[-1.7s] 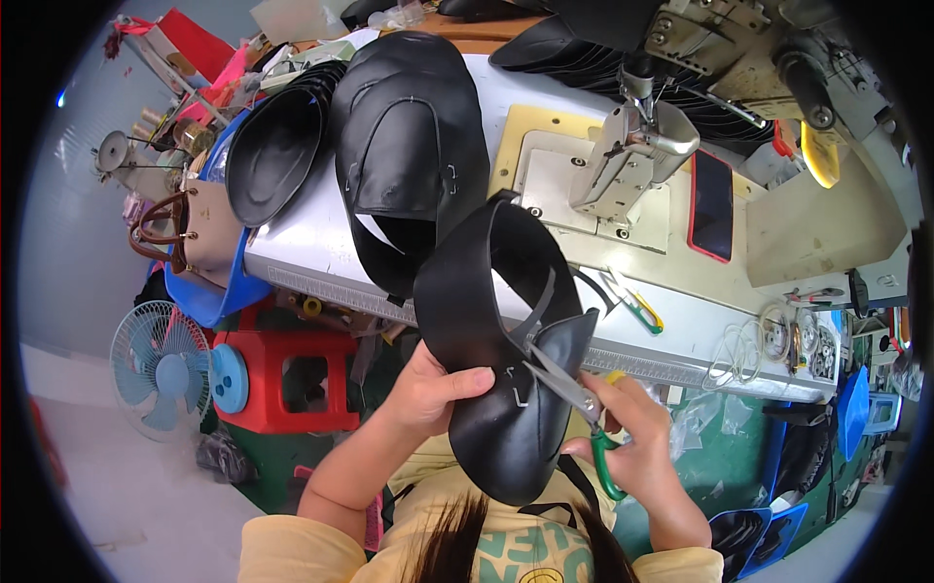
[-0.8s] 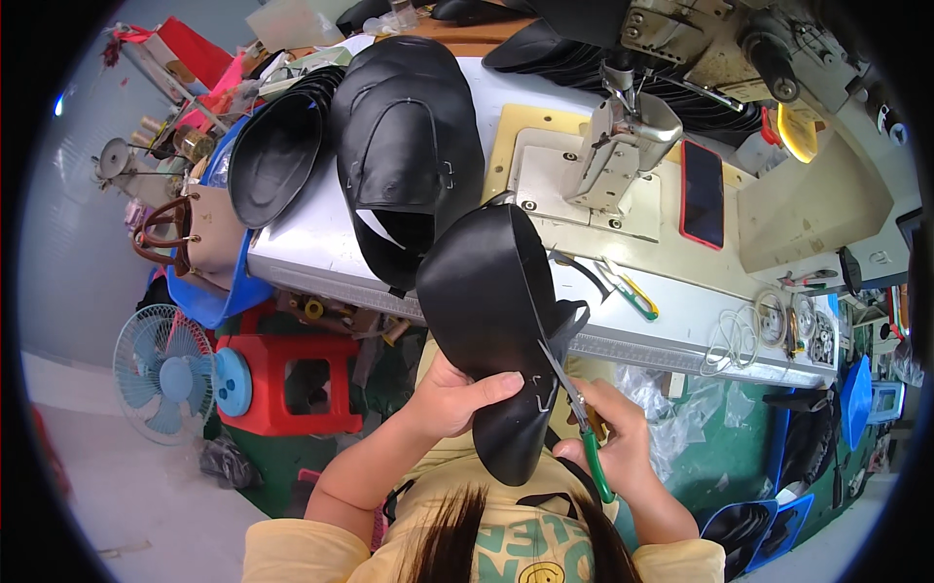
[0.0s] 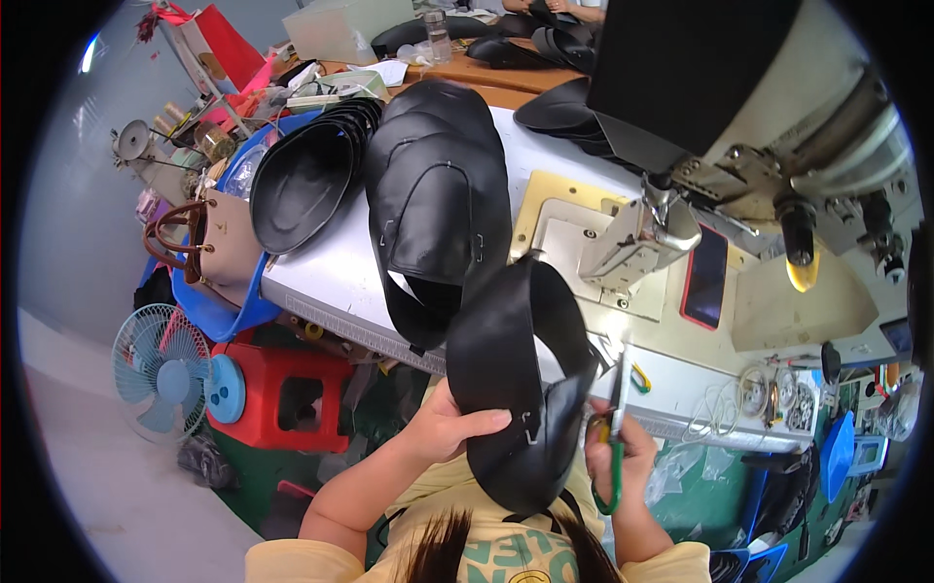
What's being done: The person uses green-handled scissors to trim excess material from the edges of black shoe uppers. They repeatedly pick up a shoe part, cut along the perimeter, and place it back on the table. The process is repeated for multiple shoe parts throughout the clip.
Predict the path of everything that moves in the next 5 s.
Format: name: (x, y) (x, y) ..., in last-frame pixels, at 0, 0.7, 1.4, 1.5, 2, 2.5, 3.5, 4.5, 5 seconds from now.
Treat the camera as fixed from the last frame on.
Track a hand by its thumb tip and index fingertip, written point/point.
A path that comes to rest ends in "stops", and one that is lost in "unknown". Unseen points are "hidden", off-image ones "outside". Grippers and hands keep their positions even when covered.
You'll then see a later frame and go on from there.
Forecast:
green-handled scissors: (617, 423) (551, 412) (495, 402) (506, 408) (552, 435) (561, 445) (572, 463) (551, 472) (590, 467)
black shoe upper: (518, 382) (286, 203) (307, 201) stops
black shoe upper: (435, 240) (435, 240) (423, 255) (437, 271) (474, 314) (477, 328) (475, 336) (446, 446) (463, 454)
left hand: (498, 417)/(517, 374) (329, 195)/(326, 182) (401, 291)/(390, 267) (421, 320)/(416, 297) (487, 364)/(492, 329) (500, 372)/(494, 334) (505, 410)/(508, 367) (435, 452)/(489, 418) (474, 446)/(496, 430)
right hand: (577, 451)/(592, 407) (530, 432)/(537, 391) (483, 444)/(492, 382) (482, 446)/(499, 388) (534, 479)/(540, 418) (542, 483)/(543, 425) (554, 508)/(546, 451) (554, 499)/(548, 453) (603, 492)/(596, 446)

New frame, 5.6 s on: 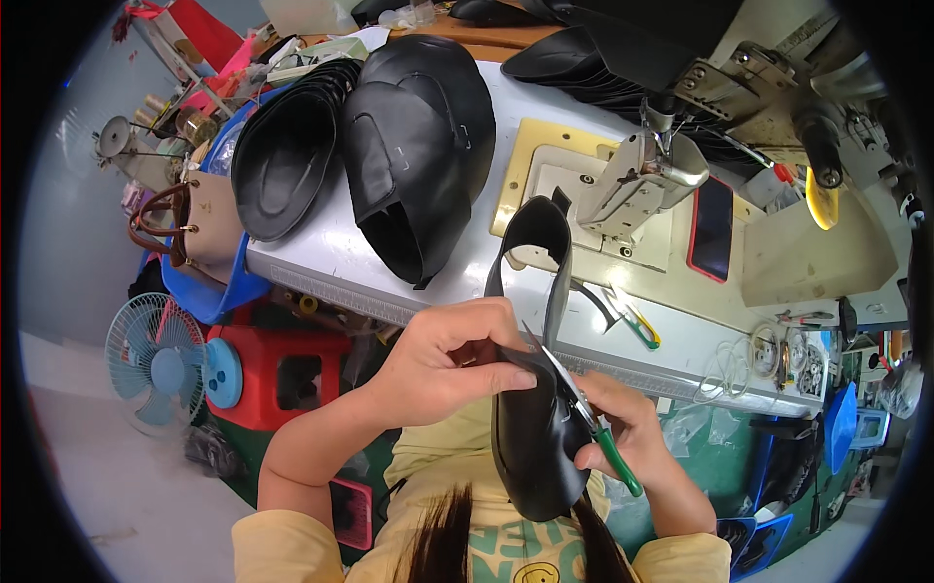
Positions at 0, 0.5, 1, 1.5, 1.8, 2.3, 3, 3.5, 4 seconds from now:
green-handled scissors: (590, 415) (587, 411) (591, 414) (594, 419) (592, 423) (592, 428) (595, 440) (608, 436) (592, 434)
black shoe upper: (534, 372) (530, 387) (521, 387) (515, 397) (512, 401) (496, 402) (495, 377) (465, 361) (464, 362)
left hand: (528, 380)/(515, 368) (538, 360)/(521, 356) (531, 369)/(519, 361) (533, 370)/(519, 363) (529, 375)/(519, 368) (517, 385)/(506, 370) (455, 340)/(456, 287) (415, 378)/(427, 321) (415, 383)/(423, 326)
right hand: (567, 473)/(560, 372) (575, 465)/(559, 379) (570, 470)/(566, 386) (578, 473)/(569, 394) (580, 478)/(566, 401) (577, 482)/(568, 409) (578, 485)/(575, 433) (591, 479)/(590, 430) (589, 475)/(562, 431)

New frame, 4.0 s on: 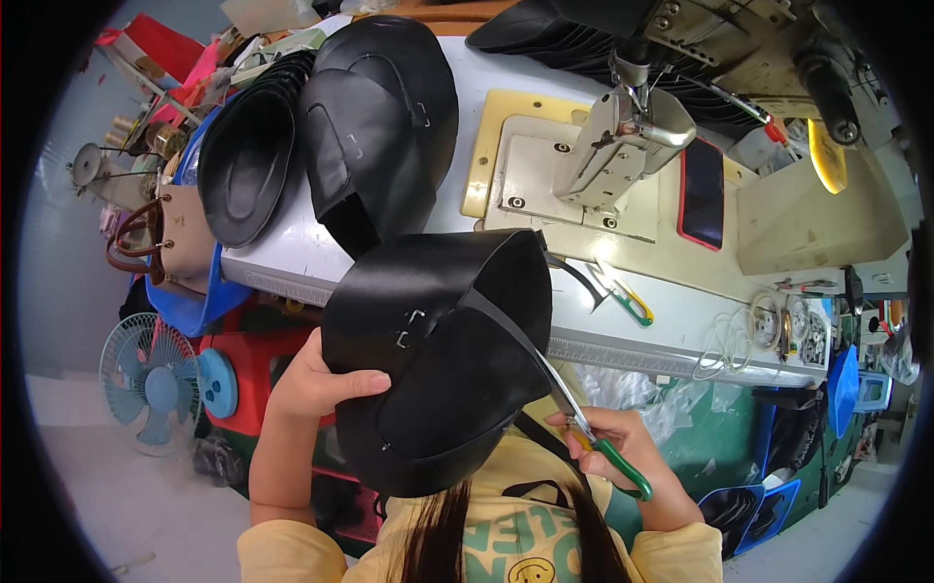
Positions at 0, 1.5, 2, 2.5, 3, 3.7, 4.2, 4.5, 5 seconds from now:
green-handled scissors: (584, 426) (582, 439) (569, 452) (571, 454) (574, 465) (576, 498) (577, 493) (583, 501) (580, 504)
black shoe upper: (438, 357) (445, 366) (451, 379) (446, 377) (432, 426) (441, 474) (486, 475) (493, 479) (492, 480)
left hand: (387, 384)/(392, 321) (386, 412)/(403, 365) (425, 386)/(459, 347) (430, 377)/(461, 342) (453, 415)/(483, 397) (479, 452)/(493, 432) (462, 520)/(485, 453) (461, 523)/(493, 462) (462, 523)/(497, 457)
right hand: (581, 472)/(552, 421) (573, 487)/(558, 433) (563, 500)/(541, 451) (564, 501)/(552, 452) (579, 514)/(564, 459) (582, 531)/(562, 496) (587, 521)/(560, 496) (594, 529)/(569, 503) (590, 540)/(578, 503)

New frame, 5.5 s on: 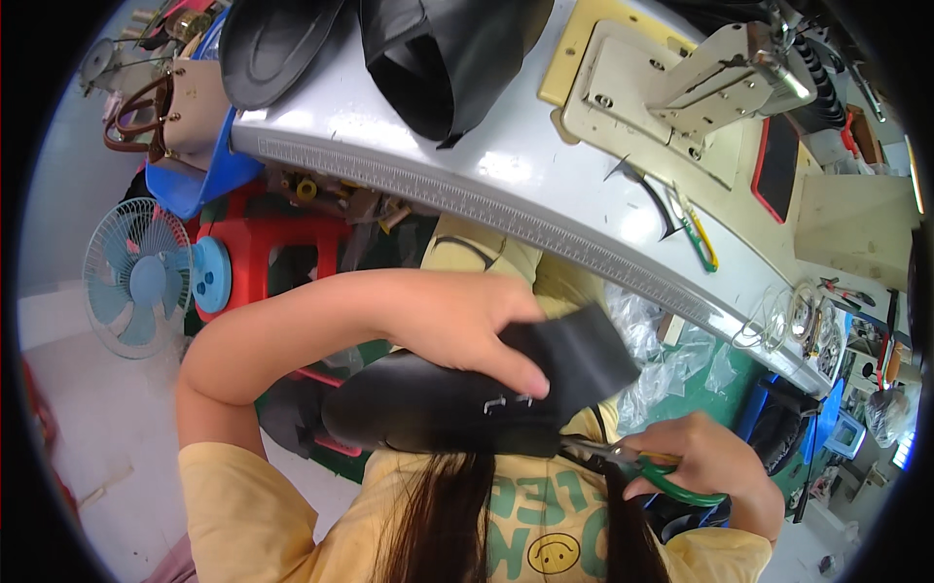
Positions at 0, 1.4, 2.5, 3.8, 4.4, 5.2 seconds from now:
green-handled scissors: (628, 459) (625, 352) (654, 331) (562, 299) (581, 281) (604, 299)
black shoe upper: (482, 394) (531, 239) (561, 237) (276, 32) stops
black shoe upper: (441, 58) (441, 58) (441, 58) (441, 58) (442, 36) (487, 54)
left hand: (532, 394)/(533, 365) (551, 296)/(570, 232) (546, 305)/(572, 253) (363, 54)/(364, 46) (385, 90)/(397, 70) (473, 159)/(490, 101)
right hand: (630, 497)/(627, 449) (586, 412)/(602, 316) (600, 369)/(651, 297) (534, 363)/(550, 261) (543, 327)/(575, 243) (574, 355)/(588, 283)

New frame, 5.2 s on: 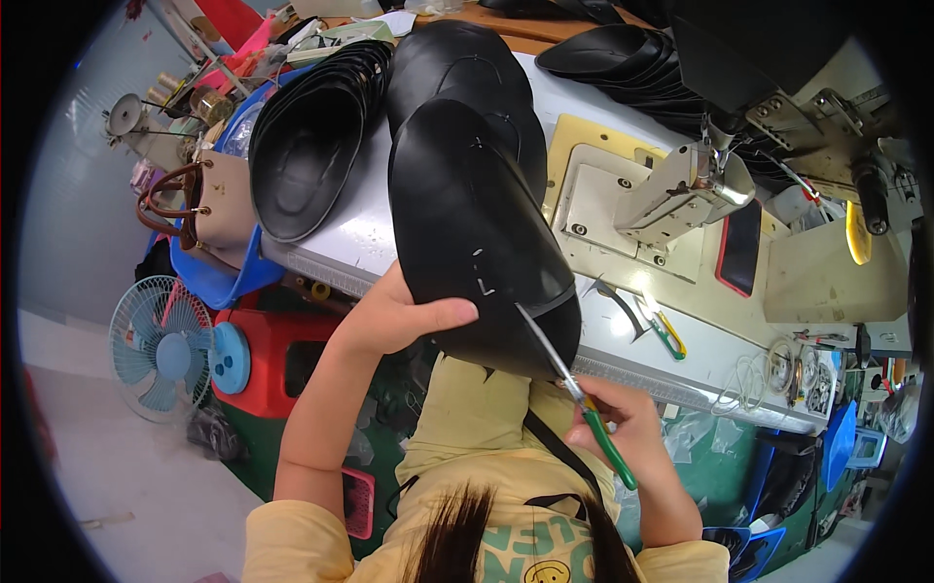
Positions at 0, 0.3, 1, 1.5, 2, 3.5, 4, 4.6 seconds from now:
green-handled scissors: (579, 398) (609, 405) (616, 426) (616, 431) (632, 448) (641, 435) (647, 440) (643, 447)
black shoe upper: (479, 240) (517, 240) (527, 255) (525, 259) (511, 309) (590, 418) (573, 424) (541, 428)
left hand: (473, 309)/(484, 259) (527, 320)/(537, 283) (539, 359)/(548, 330) (539, 374)/(555, 344) (279, 420)/(274, 357) (604, 382)/(590, 364) (596, 398)/(581, 377) (589, 409)/(598, 373)
right hand: (557, 442)/(567, 386) (596, 449)/(590, 396) (594, 474)/(587, 416) (607, 481)/(585, 425) (607, 481)/(631, 434) (616, 483)/(615, 412) (619, 489)/(630, 426) (621, 498)/(624, 436)

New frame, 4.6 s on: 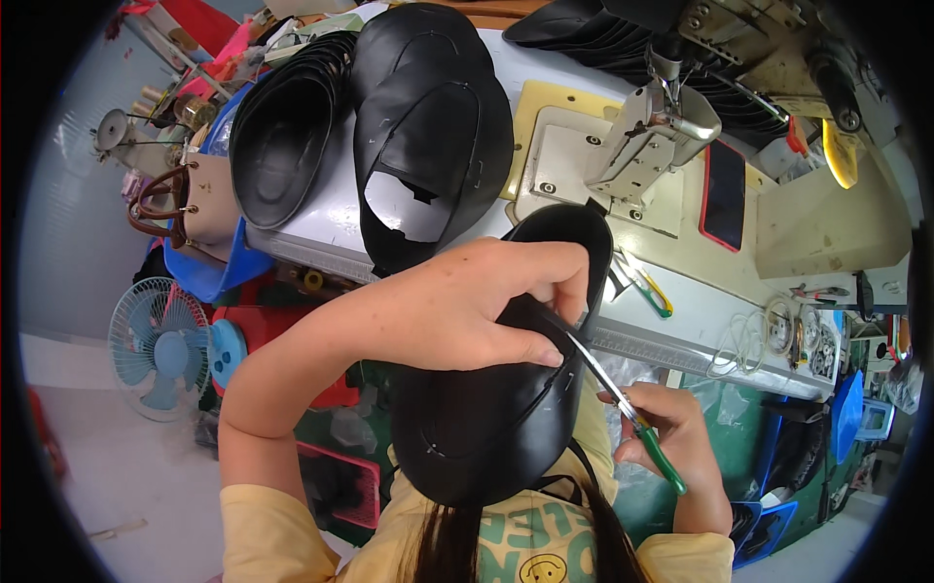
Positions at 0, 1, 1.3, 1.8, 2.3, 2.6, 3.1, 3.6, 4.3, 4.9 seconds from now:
green-handled scissors: (628, 410) (626, 364) (625, 377) (622, 382) (616, 399) (614, 397) (609, 397) (611, 402) (600, 413) (607, 427)
black shoe upper: (496, 379) (490, 256) (484, 270) (475, 268) (479, 280) (477, 278) (481, 285) (485, 288) (484, 303) (468, 333)
left hand: (552, 360)/(558, 320) (418, 239)/(443, 203) (425, 255)/(436, 204) (409, 268)/(418, 203) (406, 287)/(423, 230) (407, 282)/(423, 236) (414, 305)/(435, 259) (417, 313)/(432, 281) (457, 309)/(499, 271) (486, 323)/(523, 294)
right hand: (605, 466)/(608, 398) (616, 405)/(593, 357) (611, 421)/(586, 361) (630, 428)/(583, 377) (623, 452)/(572, 390) (609, 445)/(581, 388) (608, 448)/(579, 393) (598, 452)/(578, 396) (592, 469)/(572, 410) (592, 482)/(593, 418)

